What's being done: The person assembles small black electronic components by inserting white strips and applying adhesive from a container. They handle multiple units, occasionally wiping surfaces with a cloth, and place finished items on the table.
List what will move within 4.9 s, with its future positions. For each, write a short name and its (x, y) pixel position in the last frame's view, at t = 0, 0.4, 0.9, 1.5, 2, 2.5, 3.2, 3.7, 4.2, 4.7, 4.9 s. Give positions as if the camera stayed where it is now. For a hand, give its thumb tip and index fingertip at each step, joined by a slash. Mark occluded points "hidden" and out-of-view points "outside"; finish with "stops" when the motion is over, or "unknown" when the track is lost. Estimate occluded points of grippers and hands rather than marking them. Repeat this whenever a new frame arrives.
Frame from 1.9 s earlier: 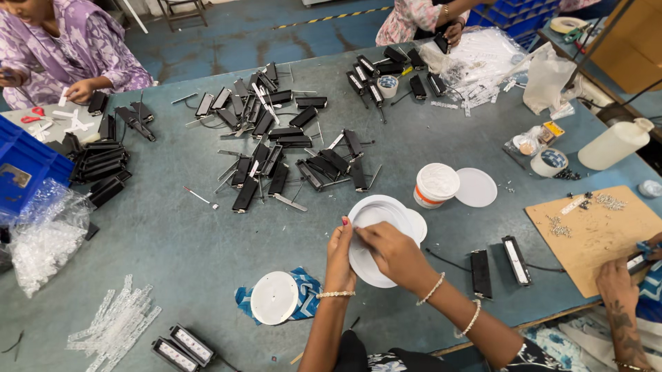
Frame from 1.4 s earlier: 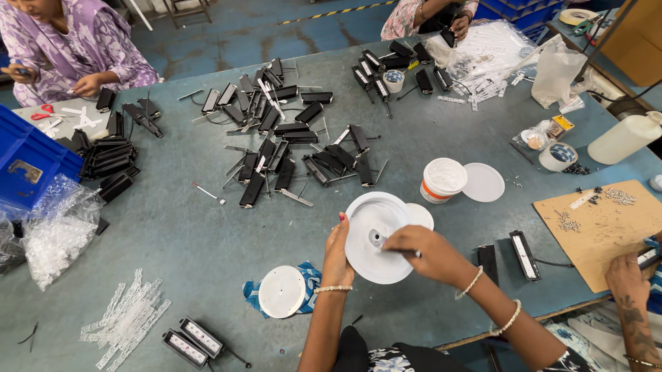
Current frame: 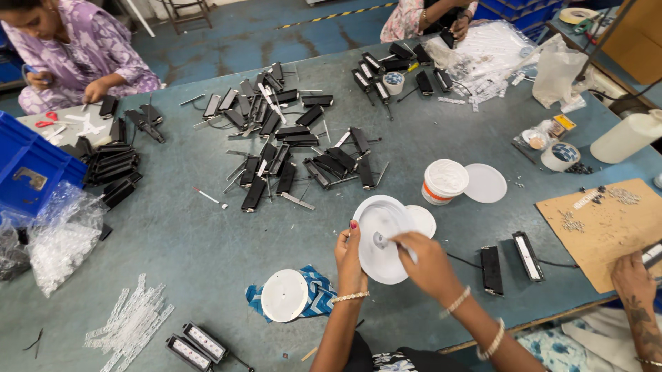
white round lamp housing: (384, 239) (390, 239) (391, 238) (388, 239) (388, 237) (387, 237) (388, 245) (370, 274) stops
flat metal scraper: (385, 241) (399, 273) (408, 268) (390, 257) (395, 248) (399, 240) (421, 252) (435, 259) (425, 241) (432, 247) (443, 249)
left hand: (352, 226)/(360, 229) (360, 227)/(365, 230) (358, 227)/(364, 231) (357, 228)/(363, 231) (356, 227)/(363, 231) (362, 229)/(365, 230) (351, 235)/(365, 237) (349, 271)/(342, 269) (275, 326)/(280, 325) (274, 317)/(276, 316) (273, 306)/(274, 306)
right hand: (399, 251)/(392, 241) (394, 270)/(386, 261) (403, 264)/(397, 255) (397, 265)/(383, 253) (406, 267)/(395, 257) (400, 244)/(400, 234) (394, 263)/(385, 252) (435, 264)/(437, 260) (421, 246)/(421, 242) (428, 250)/(428, 246) (439, 252)/(440, 247)

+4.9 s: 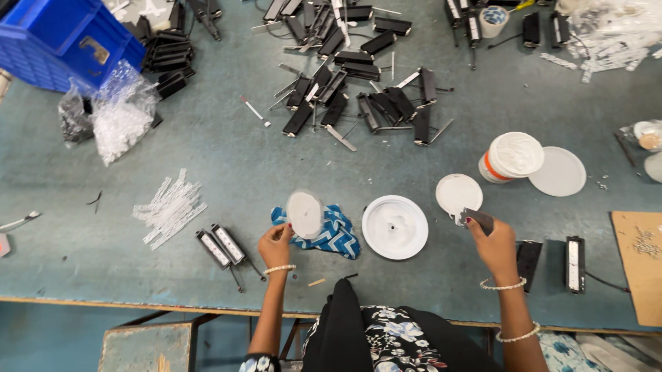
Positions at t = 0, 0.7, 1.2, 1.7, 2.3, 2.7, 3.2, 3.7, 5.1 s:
white round lamp housing: (394, 227) (394, 227) (394, 227) (390, 227) (566, 227) (571, 227) (589, 235) stops
flat metal scraper: (475, 219) (484, 229) (496, 228) (526, 244) outside outside (620, 282) (446, 215) (424, 266)
round white LED plate: (304, 214) (399, 222) (393, 221) (395, 224) (578, 227) (585, 226) (580, 225) stops
blue zigzag cloth: (327, 232) (327, 232) (327, 232) (327, 232) (327, 232) (327, 232) (327, 232) (291, 213) (300, 225)
left hand: (289, 226)/(290, 226) (386, 242)/(387, 239) (393, 250)/(386, 235) (367, 235)/(364, 227) (538, 221)/(535, 214) (562, 223)/(554, 216) (538, 224)/(538, 226) (304, 206)/(304, 202) (322, 203)/(317, 203)
right hand: (470, 221)/(472, 216) (481, 231)/(485, 225) (496, 230)/(496, 226) (530, 246)/(523, 240) outside outside (624, 274)/(619, 262) (452, 217)/(450, 212) (431, 272)/(431, 269)

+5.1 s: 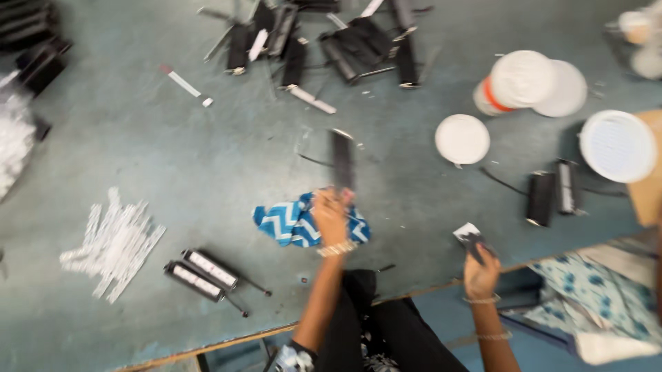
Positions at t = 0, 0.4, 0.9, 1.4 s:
flat metal scraper: (472, 240) (462, 244) (470, 247) (486, 282)
black light housing with wire: (342, 163) (376, 218) (385, 234) (405, 253)
narrow white LED strip: hidden (345, 203) (357, 211) (381, 212)
left hand: (342, 196)/(336, 198) (382, 247)/(372, 248) (387, 262)/(379, 261) (402, 268)/(391, 266)
right hand: (482, 245)/(481, 242) (471, 249)/(470, 245) (473, 253)/(481, 248) (491, 287)/(493, 281)

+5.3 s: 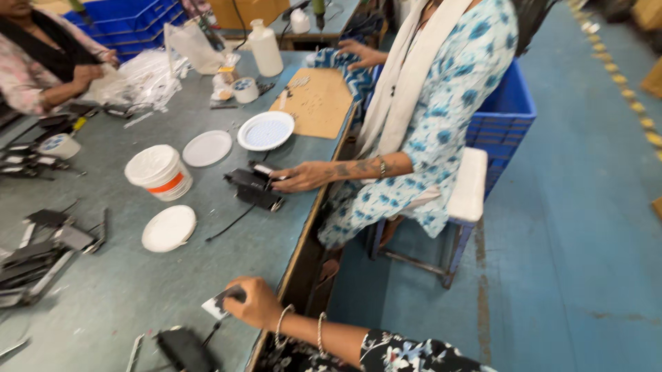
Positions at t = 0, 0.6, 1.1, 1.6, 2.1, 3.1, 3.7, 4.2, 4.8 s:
flat metal scraper: (223, 302) (217, 303) (238, 283) (244, 279) (235, 293) (235, 290) (238, 326) (229, 341) (235, 295)
black light housing with wire: (186, 350) (178, 362) (163, 368) outside outside stops
narrow white LED strip: (134, 353) (134, 353) (134, 353) (134, 353) (135, 366) outside outside outside (213, 311)
left hand: (198, 349)/(201, 347) outside outside outside (128, 347)/(123, 353) (128, 353)/outside outside outside/(198, 371) (206, 336)/(203, 322)
right hand: (225, 303)/(227, 297) (219, 302)/(221, 295) (239, 280)/(238, 280) (246, 277)/(245, 272) (237, 290)/(235, 286) (236, 289)/(234, 285) (246, 327)/(235, 322) (238, 342)/(227, 338) (240, 299)/(224, 291)

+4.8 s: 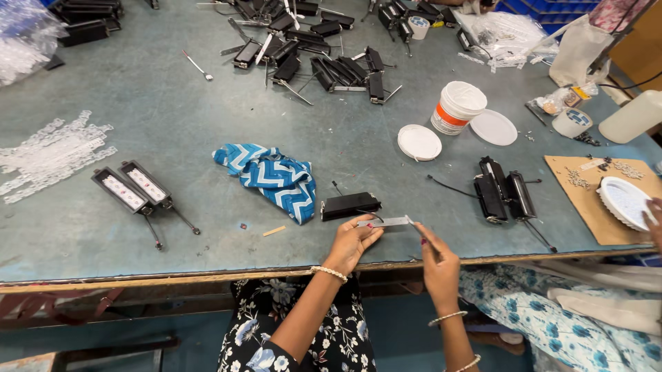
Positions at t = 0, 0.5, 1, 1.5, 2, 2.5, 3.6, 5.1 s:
flat metal scraper: (423, 235) (399, 224) (397, 226) (397, 229) (397, 228) (414, 228) (395, 219) (403, 217)
right hand: (423, 240)/(421, 224) (403, 245)/(398, 221) (400, 249)/(394, 224) (401, 251)/(395, 230) (403, 253)/(396, 233) (417, 236)/(407, 220) (406, 228)/(394, 217) (414, 222)/(402, 214)

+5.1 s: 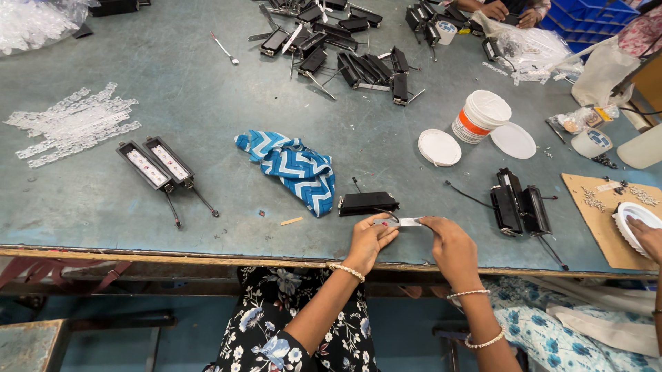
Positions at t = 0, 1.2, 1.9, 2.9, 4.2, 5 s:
flat metal scraper: (424, 223) (401, 225) (391, 227) (397, 225) (392, 230) (393, 234)
right hand: (434, 229)/(423, 219) (418, 234)/(408, 222) (405, 246)/(395, 227) (409, 241)/(399, 225) (406, 255)/(395, 236) (406, 250)/(395, 233)

